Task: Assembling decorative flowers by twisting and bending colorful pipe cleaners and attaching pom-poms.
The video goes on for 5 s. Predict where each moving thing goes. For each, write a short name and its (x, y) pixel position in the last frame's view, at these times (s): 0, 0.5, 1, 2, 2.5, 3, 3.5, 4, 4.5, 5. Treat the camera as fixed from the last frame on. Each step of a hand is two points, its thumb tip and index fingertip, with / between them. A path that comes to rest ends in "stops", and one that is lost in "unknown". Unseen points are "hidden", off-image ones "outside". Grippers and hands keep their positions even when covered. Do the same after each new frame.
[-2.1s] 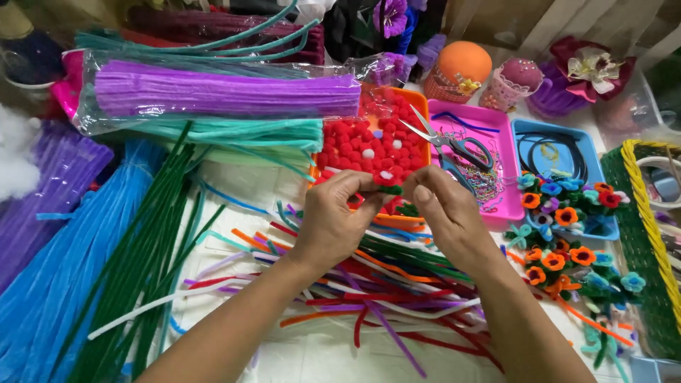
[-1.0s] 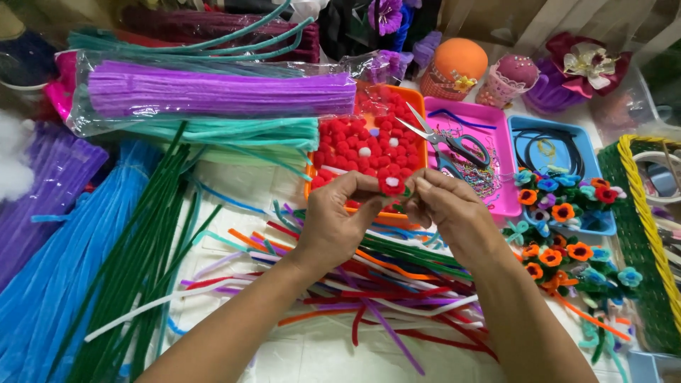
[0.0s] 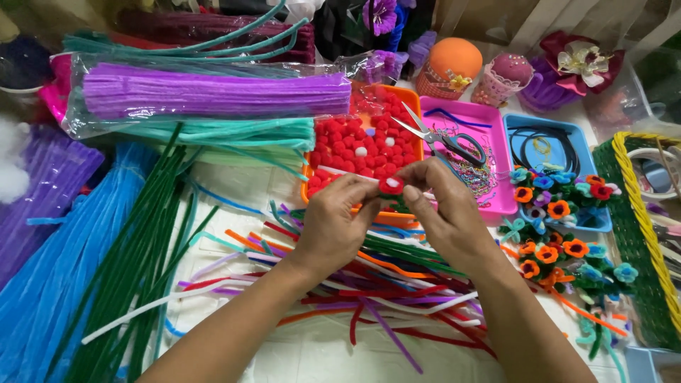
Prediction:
red pipe cleaner flower with white center: (392, 185) (367, 177) (364, 175) (274, 65) (371, 122) (344, 158) (353, 161) (345, 160) (353, 159) (357, 157)
small green pipe cleaner leaf piece: (398, 199) (385, 182) (380, 181) (293, 67) (384, 118) (360, 151) (364, 166) (354, 169) stops
left hand: (387, 198)/(390, 199) (391, 199)/(386, 188) (382, 193)/(382, 196) (301, 92)/(313, 82) (403, 131)/(401, 135) (361, 166)/(353, 164) (367, 177)/(364, 174) (354, 178)/(357, 177) (359, 180)/(362, 180) (350, 178)/(360, 184)
right hand: (408, 185)/(398, 178) (393, 204)/(382, 211) (385, 207)/(375, 219) (365, 224)/(359, 216) (420, 184)/(425, 177) (411, 203)/(408, 206) (409, 210)/(404, 201) (416, 188)/(413, 179) (419, 188)/(422, 183) (379, 246)/(380, 243)

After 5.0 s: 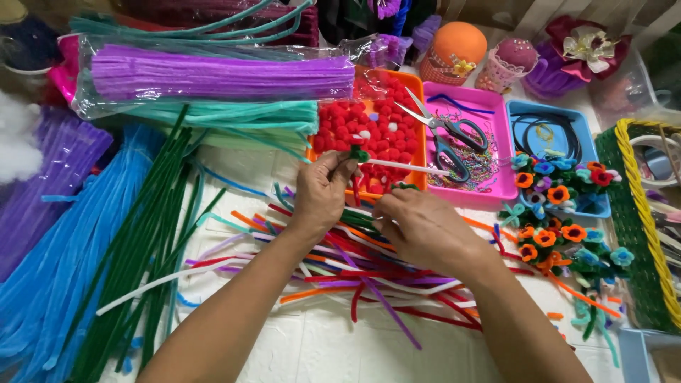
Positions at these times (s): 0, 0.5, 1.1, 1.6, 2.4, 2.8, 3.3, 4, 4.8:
red pipe cleaner flower with white center: (360, 139) (360, 136) (346, 132) (347, 136) (336, 149) hidden hidden (381, 160) (383, 162)
small green pipe cleaner leaf piece: (359, 154) (359, 150) (349, 143) (352, 148) (344, 140) (334, 139) stops
long green pipe cleaner: hidden (364, 220) (441, 202) (444, 206) (404, 216) (395, 216) (432, 187) (408, 178) (412, 168)
left hand: (353, 160)/(362, 166) (358, 158)/(364, 155) (350, 155)/(353, 146) (352, 158)/(355, 150) (340, 152)/(334, 143) (384, 189)/(381, 180) (364, 163)/(369, 158) (376, 167)/(382, 149) (383, 171)/(381, 149)
right hand: (380, 226)/(381, 224) (379, 234)/(381, 225) (424, 199)/(419, 202) (430, 204)/(426, 208) (392, 221)/(391, 218) (395, 225)/(396, 224) (439, 194)/(438, 198) (423, 178)/(416, 186) (427, 168)/(421, 178)

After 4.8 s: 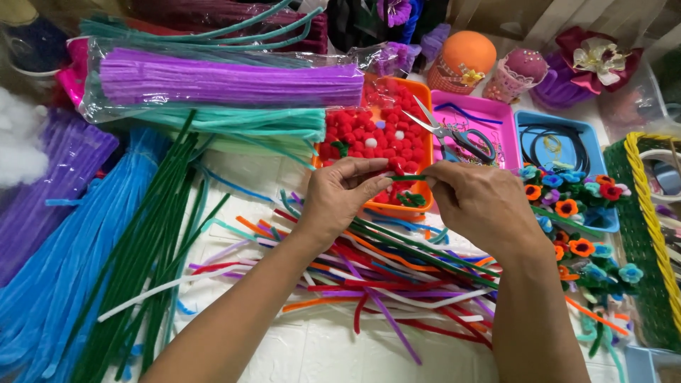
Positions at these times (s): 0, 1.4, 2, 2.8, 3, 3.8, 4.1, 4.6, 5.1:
red pipe cleaner flower with white center: (392, 171) (379, 170) (407, 188) (412, 216) (427, 215) (400, 184) (423, 194) (387, 173) (390, 176)
long green pipe cleaner: (420, 178) (399, 201) (420, 197) (413, 200) (420, 202) (402, 193) (412, 192) (383, 176) (510, 207)
left hand: (392, 180)/(389, 157) (369, 173)/(362, 172) (399, 189)/(376, 185) (391, 214)/(391, 216) (412, 219)/(406, 215) (390, 188)/(398, 184) (402, 194)/(395, 184) (370, 170)/(385, 153) (388, 187)/(389, 181)
right hand: (436, 178)/(430, 188) (414, 214)/(420, 221) (416, 182)/(407, 187) (433, 186)/(430, 205) (423, 181)/(428, 198) (423, 191)/(417, 203) (420, 187)/(410, 185) (386, 187)/(385, 205) (404, 192)/(393, 195)

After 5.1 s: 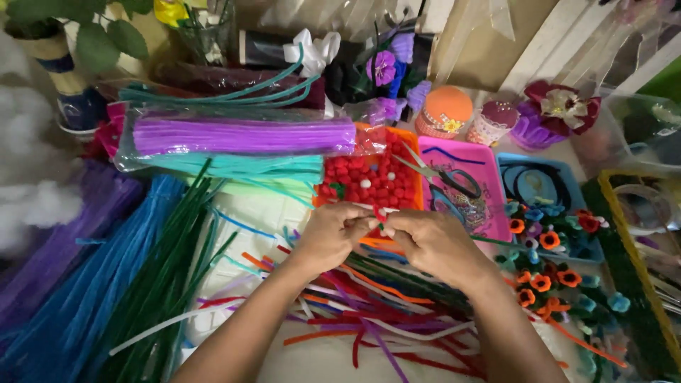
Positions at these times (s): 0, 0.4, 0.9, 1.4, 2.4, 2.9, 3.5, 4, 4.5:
red pipe cleaner flower with white center: (381, 215) (387, 215) (393, 224) (394, 223) (402, 219) (404, 219) (406, 220) (405, 227) (405, 227)
long green pipe cleaner: (490, 240) (493, 238) (504, 246) (504, 249) (403, 233) (405, 234) hidden hidden hidden
left hand: (380, 224)/(381, 219) (384, 223)/(385, 217) (386, 237)/(388, 233) (384, 232)/(379, 247) (396, 226)/(405, 219) (398, 233)/(401, 218) (396, 229)/(398, 218) (401, 234)/(409, 225) (419, 232)/(418, 224)
right hand: (395, 228)/(385, 232) (407, 232)/(381, 224) (412, 244)/(400, 250) (406, 243)/(419, 259) (417, 239)/(422, 260) (419, 234)/(423, 252) (420, 230)/(414, 247) (425, 239)/(420, 252) (419, 235)/(407, 244)

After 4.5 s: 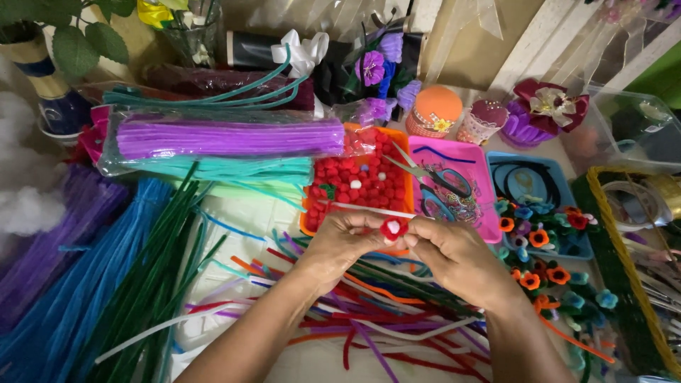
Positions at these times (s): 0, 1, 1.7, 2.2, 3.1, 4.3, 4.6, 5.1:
red pipe cleaner flower with white center: (394, 228) (387, 217) (383, 212) (375, 205) (382, 213) (386, 218) (386, 222) (381, 219)
left hand: (408, 233)/(407, 225) (397, 224)/(397, 218) (394, 223)/(392, 221) (380, 216)/(379, 212) (382, 222)/(385, 223) (386, 227)/(391, 222) (387, 232)/(387, 221) (385, 227)/(383, 218)
right hand: (408, 236)/(396, 245) (399, 229)/(398, 251) (393, 234)/(393, 251) (388, 240)/(408, 256) (391, 241)/(389, 243) (395, 240)/(396, 245) (394, 241)/(403, 260) (387, 247)/(391, 233)

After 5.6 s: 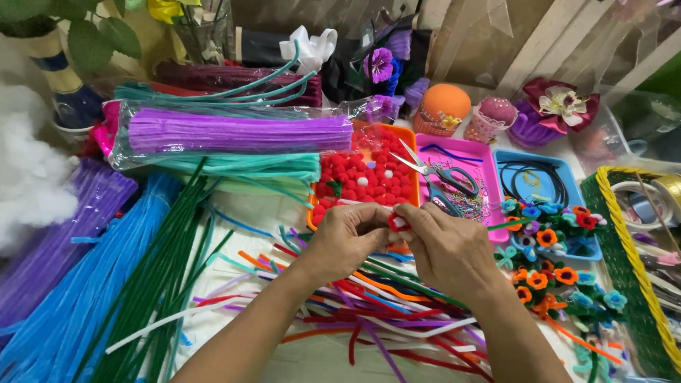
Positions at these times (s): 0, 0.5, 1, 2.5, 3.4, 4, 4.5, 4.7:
red pipe cleaner flower with white center: (398, 222) (395, 212) (398, 214) (392, 218) (376, 231) (361, 199) (386, 199) (388, 197)
long green pipe cleaner: (498, 226) (499, 237) (401, 229) (400, 233) (436, 310) (407, 218) (391, 218) (391, 215)
small green pipe cleaner leaf piece: hidden hidden hidden hidden (400, 231) (439, 210) (395, 216) (397, 213)
left hand: (404, 234)/(407, 227) (398, 225)/(401, 215) (399, 221)/(410, 212) (397, 226)/(394, 221) (378, 245)/(378, 240) (367, 214)/(368, 210) (389, 211)/(391, 204) (388, 210)/(390, 205)
right hand: (403, 231)/(396, 211) (410, 226)/(405, 201) (414, 225)/(410, 237) (408, 237)/(407, 250) (411, 241)/(413, 233) (450, 217)/(447, 217) (403, 211)/(397, 215) (406, 209)/(400, 211)

